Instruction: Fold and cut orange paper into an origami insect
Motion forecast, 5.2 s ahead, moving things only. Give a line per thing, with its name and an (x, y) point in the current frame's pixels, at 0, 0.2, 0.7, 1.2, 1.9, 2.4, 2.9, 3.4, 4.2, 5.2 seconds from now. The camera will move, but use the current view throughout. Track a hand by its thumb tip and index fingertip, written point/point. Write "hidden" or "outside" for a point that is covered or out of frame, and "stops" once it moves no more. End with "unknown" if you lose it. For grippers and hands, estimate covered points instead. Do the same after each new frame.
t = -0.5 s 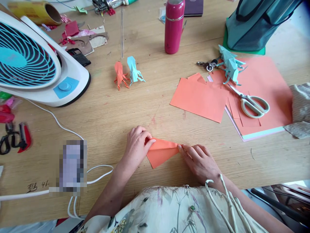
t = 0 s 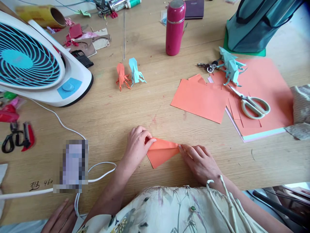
folded orange paper triangle: (160, 151) (160, 151) (162, 151) (163, 151) (165, 152) (166, 150) (158, 141) stops
left hand: (153, 139)/(151, 141) (153, 138)/(150, 140) (156, 140)/(159, 142) (159, 143)/(160, 144) (166, 145)/(161, 143) (167, 145)/(161, 143) (169, 152)/(171, 148) (171, 153)/(172, 150) (171, 159)/(173, 151) (170, 160)/(173, 151)
right hand: (188, 155)/(176, 146) (187, 155)/(175, 146) (189, 156)/(175, 147) (189, 157)/(173, 148) (189, 158)/(171, 148) (185, 157)/(171, 147) (181, 157)/(171, 147) (181, 157)/(173, 149) (182, 157)/(171, 147) (180, 156)/(169, 146)

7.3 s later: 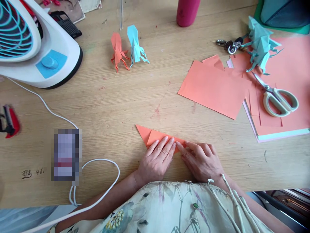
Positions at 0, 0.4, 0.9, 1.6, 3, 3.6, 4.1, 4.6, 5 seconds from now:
folded orange paper triangle: (157, 137) (156, 137) (158, 137) (161, 139) (164, 135) (163, 135) (163, 139) (163, 144) (162, 124)
left hand: (172, 158)/(176, 145) (171, 158)/(175, 144) (172, 158)/(176, 144) (169, 160)/(171, 144) (167, 158)/(161, 140) (161, 157)/(160, 140) (154, 147)/(155, 145) (159, 141)/(157, 133) (136, 108)/(123, 92)
right hand: (185, 153)/(178, 141) (186, 153)/(180, 141) (187, 154)/(186, 141) (189, 154)/(186, 141) (182, 151)/(181, 134) (177, 143)/(178, 123) (185, 145)/(185, 130) (175, 141)/(178, 137) (185, 125)/(186, 131)

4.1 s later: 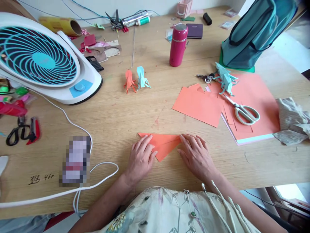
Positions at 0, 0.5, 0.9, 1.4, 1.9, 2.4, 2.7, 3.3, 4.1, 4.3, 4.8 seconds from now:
folded orange paper triangle: (162, 144) (162, 149) (161, 130) (163, 143) (167, 145) (168, 145) (167, 143) (170, 138) (161, 133) (156, 131) (158, 128)
left hand: (155, 150)/(155, 149) (159, 146)/(157, 139) (142, 116)/(134, 106) (169, 139)/(165, 139) (165, 137)/(157, 141) (167, 139)/(161, 142) (152, 124)/(152, 129) (144, 119)/(148, 118) (156, 127)/(152, 132) (150, 123)/(147, 131) (152, 126)/(150, 126)
right hand: (180, 148)/(179, 136) (172, 145)/(174, 142) (178, 130)/(179, 135) (167, 136)/(170, 141) (170, 134)/(175, 141) (172, 132)/(177, 142) (171, 135)/(177, 143) (177, 129)/(180, 138) (166, 144)/(172, 149) (167, 145)/(173, 150) (181, 131)/(182, 137)

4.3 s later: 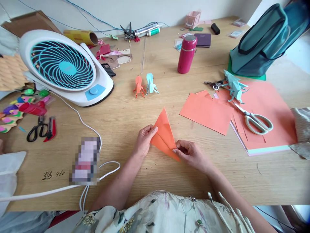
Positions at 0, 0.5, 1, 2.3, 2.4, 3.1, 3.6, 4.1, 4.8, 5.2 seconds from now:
folded orange paper triangle: (164, 136) (167, 133) (189, 135) (181, 155) (185, 151) (173, 145) (177, 137) (178, 154) (175, 140) (181, 153)
left hand: (159, 127)/(155, 135) (161, 130)/(158, 131) (175, 139)/(173, 138) (174, 147)/(175, 144) (168, 139)/(167, 130) (166, 157)/(177, 149) (171, 143)/(170, 139) (170, 153)/(175, 155) (171, 138)/(170, 137) (169, 139)/(179, 135)
right hand: (174, 151)/(180, 156) (189, 137)/(190, 143) (182, 140)/(181, 141) (195, 150)/(187, 147) (199, 148)/(191, 145) (192, 156)/(184, 153) (189, 147)/(190, 147) (191, 151)/(190, 142) (193, 141)/(194, 128) (189, 136)/(186, 134)

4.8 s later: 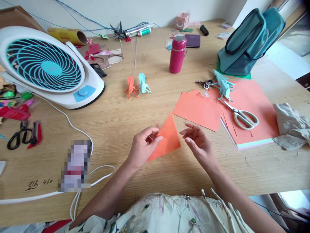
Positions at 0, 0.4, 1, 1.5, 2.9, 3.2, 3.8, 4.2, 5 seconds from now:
folded orange paper triangle: (168, 139) (174, 151) (171, 143) (172, 142) (172, 141) (171, 144) (170, 150) (169, 150) (166, 133)
left hand: (163, 137)/(162, 136) (160, 138)/(170, 133) (168, 140)/(165, 143) (167, 141)/(167, 142) (168, 139)/(172, 137) (167, 139)/(171, 137) (168, 139)/(169, 139) (167, 137)/(173, 141) (164, 132)/(160, 127)
right hand: (184, 138)/(185, 126) (180, 134)/(178, 133) (184, 140)/(174, 137) (176, 142)/(173, 141) (175, 141)/(174, 143) (175, 142)/(176, 143) (179, 143)/(174, 144) (180, 144)/(173, 146) (175, 140)/(175, 144)

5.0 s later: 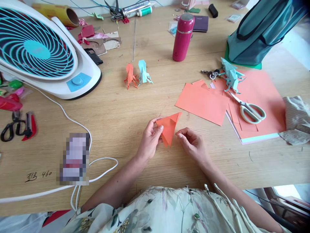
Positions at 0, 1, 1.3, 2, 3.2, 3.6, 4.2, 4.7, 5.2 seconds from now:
folded orange paper triangle: (169, 126) (169, 125) (165, 122) (167, 121) (173, 118) (173, 118) (172, 119) (182, 126) (188, 127)
left hand: (167, 126)/(163, 120) (168, 125)/(163, 119) (164, 123)/(158, 117) (166, 124)/(158, 114) (178, 134)/(172, 139) (177, 133)/(173, 140) (170, 128)/(166, 133) (174, 134)/(172, 140) (175, 131)/(177, 134)
right hand: (178, 134)/(178, 138) (176, 135)/(178, 142) (172, 143)/(170, 147) (170, 142)/(174, 149) (173, 139)/(176, 144) (173, 139)/(178, 145) (173, 140)/(178, 147) (174, 143)/(174, 144) (174, 144)/(175, 145)

